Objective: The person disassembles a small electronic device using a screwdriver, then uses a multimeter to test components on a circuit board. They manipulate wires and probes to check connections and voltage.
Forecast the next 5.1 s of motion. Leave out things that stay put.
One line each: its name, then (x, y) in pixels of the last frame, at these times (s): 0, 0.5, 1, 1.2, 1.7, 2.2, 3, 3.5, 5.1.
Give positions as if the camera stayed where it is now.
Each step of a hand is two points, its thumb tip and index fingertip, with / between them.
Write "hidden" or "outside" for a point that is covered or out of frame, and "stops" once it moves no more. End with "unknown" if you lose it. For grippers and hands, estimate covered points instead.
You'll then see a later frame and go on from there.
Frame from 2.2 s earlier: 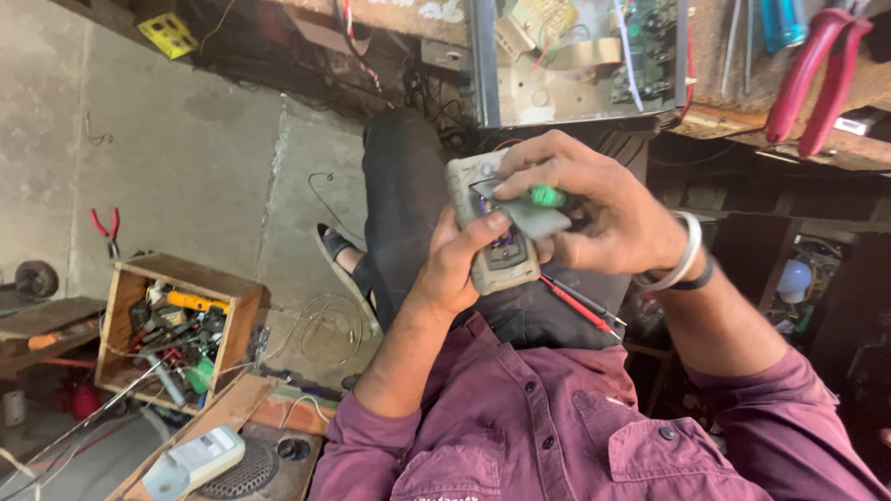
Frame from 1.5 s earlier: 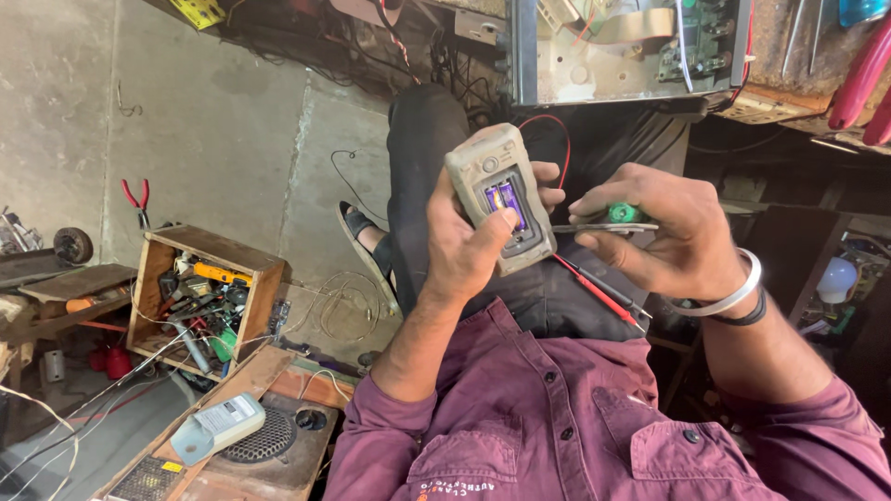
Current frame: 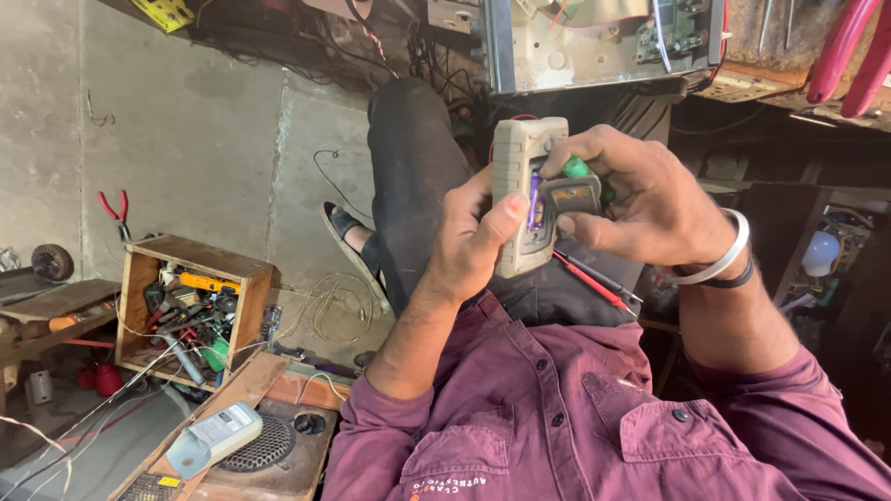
beige multimeter: (525, 196) (532, 191) (517, 144) (519, 147) (521, 150) (528, 176) (545, 199) (544, 208) (534, 207)
gray battery cover with kickstand: (571, 199) (598, 229) (629, 187) (667, 156) (647, 157) (671, 156) (566, 213) (567, 229) (572, 219)
green screwdriver: (576, 168) (596, 212) (658, 158) (702, 117) (683, 115) (726, 130) (635, 240) (627, 265) (651, 245)
left hand: (513, 203)/(537, 170) (524, 199)/(551, 157) (561, 186)/(445, 87) (568, 179)/(428, 95) (571, 184)/(436, 97) (508, 173)/(549, 120) (532, 222)/(550, 156) (530, 249)/(550, 176) (567, 260)/(543, 177)
right hand: (566, 227)/(552, 170) (592, 246)/(555, 170) (603, 212)/(615, 127) (647, 177)/(666, 103) (636, 178)/(652, 114) (659, 173)/(688, 148) (568, 214)/(586, 212) (570, 238)/(583, 224) (571, 248)/(592, 185)

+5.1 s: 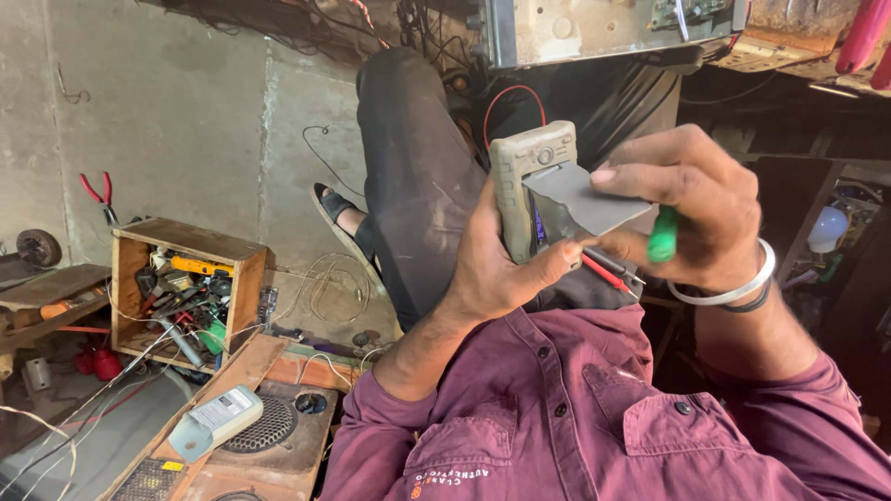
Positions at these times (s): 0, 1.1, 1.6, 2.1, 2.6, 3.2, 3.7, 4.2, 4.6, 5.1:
beige multimeter: (536, 192) (483, 187) (436, 180) (428, 170) (485, 156) (481, 160) (477, 157) (493, 166) (501, 146) (503, 149)
gray battery cover with kickstand: (578, 205) (479, 188) (431, 177) (430, 170) (502, 154) (485, 157) (474, 149) (491, 159) (508, 146) (514, 153)
green screwdriver: (663, 234) (627, 131) (567, 71) (505, 10) (587, 230) (551, 253) (560, 221) (631, 157) (671, 142) (646, 174)
small silver screw: hidden hidden hidden hidden hidden (510, 195) (505, 194) (500, 193) (526, 187) (532, 194)
left hand: (572, 249)/(546, 158) (478, 208)/(495, 159) (425, 190)/(449, 153) (430, 184)/(430, 129) (505, 176)/(483, 118) (489, 176)/(481, 122) (465, 187)/(482, 143) (490, 192)/(500, 135) (518, 186)/(497, 104) (524, 196)/(499, 105)
right hand: (576, 237)/(601, 169) (546, 171)/(562, 69) unknown

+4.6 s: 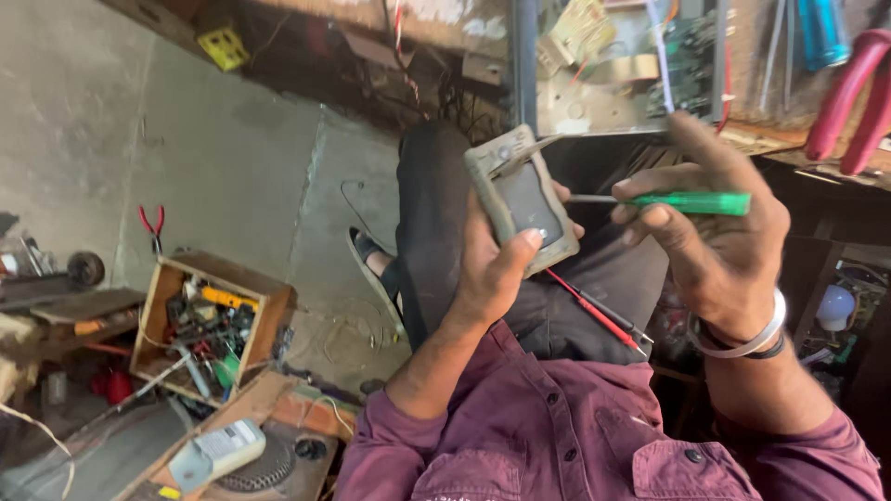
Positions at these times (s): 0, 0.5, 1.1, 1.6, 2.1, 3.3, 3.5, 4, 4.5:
beige multimeter: (521, 199) (522, 201) (524, 200) (526, 200) (518, 201) (467, 202) (471, 204) (476, 213) (460, 204)
gray battery cover with kickstand: (526, 199) (531, 205) (531, 204) (536, 202) (527, 200) (487, 203) (492, 205) (486, 219) (449, 203)
green screwdriver: (661, 202) (641, 225) (637, 221) (583, 241) (602, 219) (578, 239) (590, 236) (554, 314) hidden
red and black test probes with leads: (606, 319) (606, 319) (606, 319) (606, 319) (606, 319) (606, 319) (606, 319) (573, 292) (607, 322)
small silver screw: (540, 234) (545, 240) (545, 241) (538, 229) (532, 230) (503, 229) (506, 237) (477, 230) (455, 224)
left hand: (534, 231)/(519, 166) (538, 240)/(521, 166) (536, 241)/(525, 172) (537, 233)/(523, 168) (521, 223)/(516, 171) (490, 229)/(447, 177) (489, 227)/(439, 176) (479, 231)/(469, 175) (419, 194)/(463, 177)
right hand: (649, 213)/(678, 125) (621, 237)/(726, 128) (621, 247)/(697, 131) (565, 263)/(578, 204) (578, 235)/(622, 170) (567, 254)/(651, 187) (561, 255)/(641, 184) (554, 275)/(556, 247) (564, 326)/(561, 297)

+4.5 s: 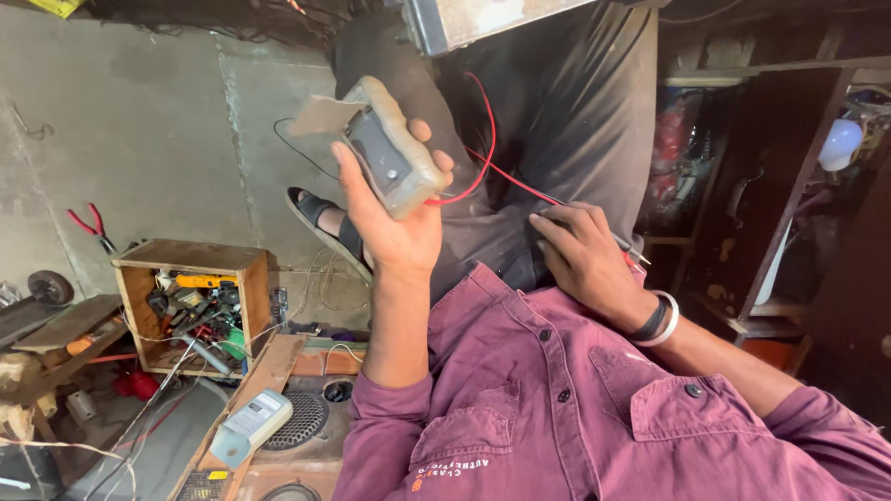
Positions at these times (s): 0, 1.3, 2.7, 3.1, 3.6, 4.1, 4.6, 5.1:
beige multimeter: (390, 147) (438, 154) (477, 225) (489, 232) (385, 201) (375, 183) (396, 181) (441, 119)
gray battery cover with kickstand: (377, 150) (444, 150) (478, 190) (492, 207) (367, 177) (363, 166) (388, 169) (457, 110)
green screwdriver: hidden (671, 136) (544, 247) (587, 240) hidden hidden hidden (593, 289)
red and black test probes with leads: (592, 227) (566, 334) stops
small silver screw: (391, 174) (471, 182) hidden hidden hidden hidden hidden hidden
wooden stool with tan seat: hidden hidden hidden hidden hidden (482, 222) (525, 176) (521, 252)
left hand: (335, 151)/(384, 111) (439, 197)/(438, 110) (480, 227)/(480, 184) (495, 232)/(495, 190) (394, 204)/(398, 174) (380, 185)/(391, 156) (407, 190)/(403, 156) (457, 126)/(458, 119)
right hand: (545, 246)/(536, 218) (620, 166)/(613, 153) (517, 223)/(487, 211) (552, 224)/(527, 213) (592, 186)/(601, 168) (582, 185)/(588, 176) (577, 168)/(578, 164) (591, 277)/(598, 274)

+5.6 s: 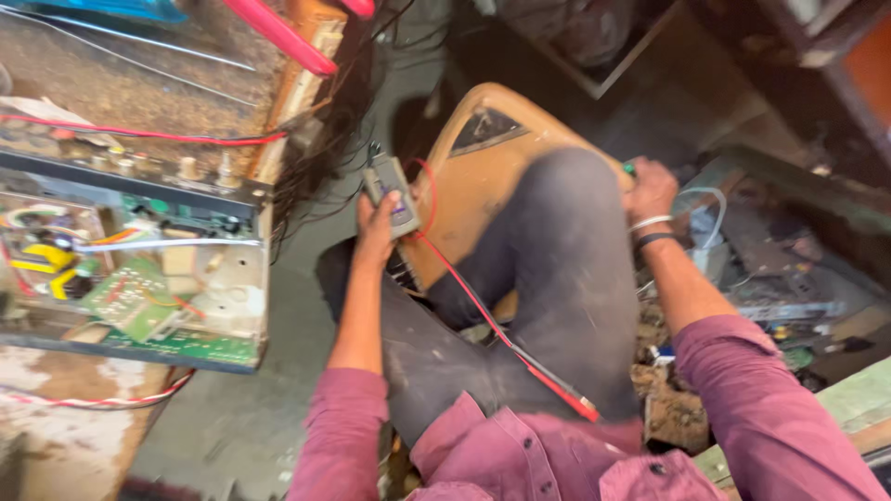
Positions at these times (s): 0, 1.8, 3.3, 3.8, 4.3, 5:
beige multimeter: (391, 196) (432, 241) (423, 227) (414, 222) (405, 216) (414, 236)
gray battery cover with kickstand: (391, 181) (433, 224) (423, 212) (416, 206) (406, 199) (409, 220)
green screwdriver: (629, 170) hidden hidden outside outside outside
wooden stool with tan seat: (494, 181) (497, 274) stops
folded banknotes: hidden hidden hidden (869, 217) outside hidden
left hand: (400, 187)/(399, 174) (441, 224)/(438, 211) (433, 207)/(435, 192) (423, 202)/(426, 189) (414, 201)/(416, 186) (419, 217)/(420, 198)

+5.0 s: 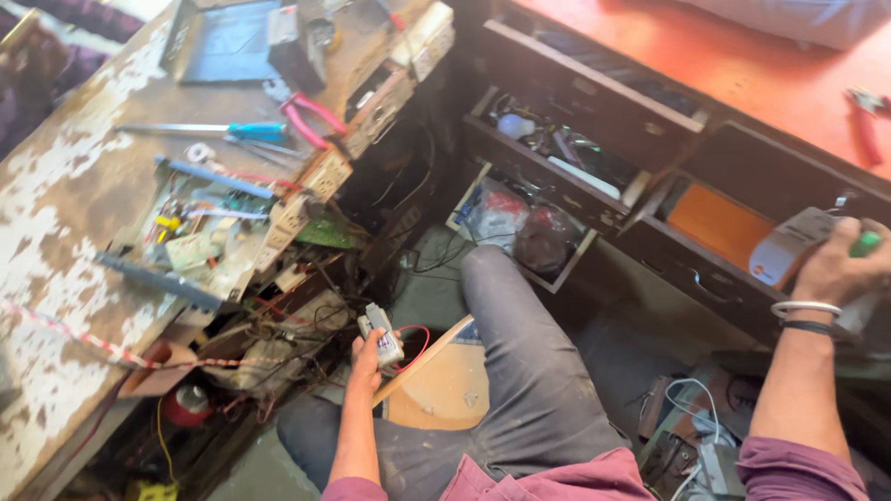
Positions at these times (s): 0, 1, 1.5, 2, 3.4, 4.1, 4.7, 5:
beige multimeter: (380, 338) (365, 324) (412, 335) (389, 402) (404, 360) (395, 357) stops
gray battery cover with kickstand: (379, 323) (357, 309) (416, 319) (392, 388) (403, 350) (402, 347) (398, 354) (398, 353)
green screwdriver: (865, 244) (469, 368) (456, 326) (437, 374) (436, 341) (429, 355) stops
wooden stool with tan seat: (443, 385) (443, 385) (442, 388) (449, 424) (456, 435) stops
left hand: (385, 316)/(392, 311) (363, 319)/(373, 307) (418, 327)/(403, 322) (401, 389)/(395, 385) (410, 360)/(395, 348) (399, 361)/(368, 349) (405, 368)/(401, 373) (403, 366)/(402, 371)
right hand: (850, 228)/(861, 217) (458, 382)/(457, 376) (439, 338)/(457, 328) (423, 383)/(448, 368) (413, 359)/(417, 349) (414, 360)/(415, 352) (411, 367)/(413, 356) (408, 367)/(412, 354)

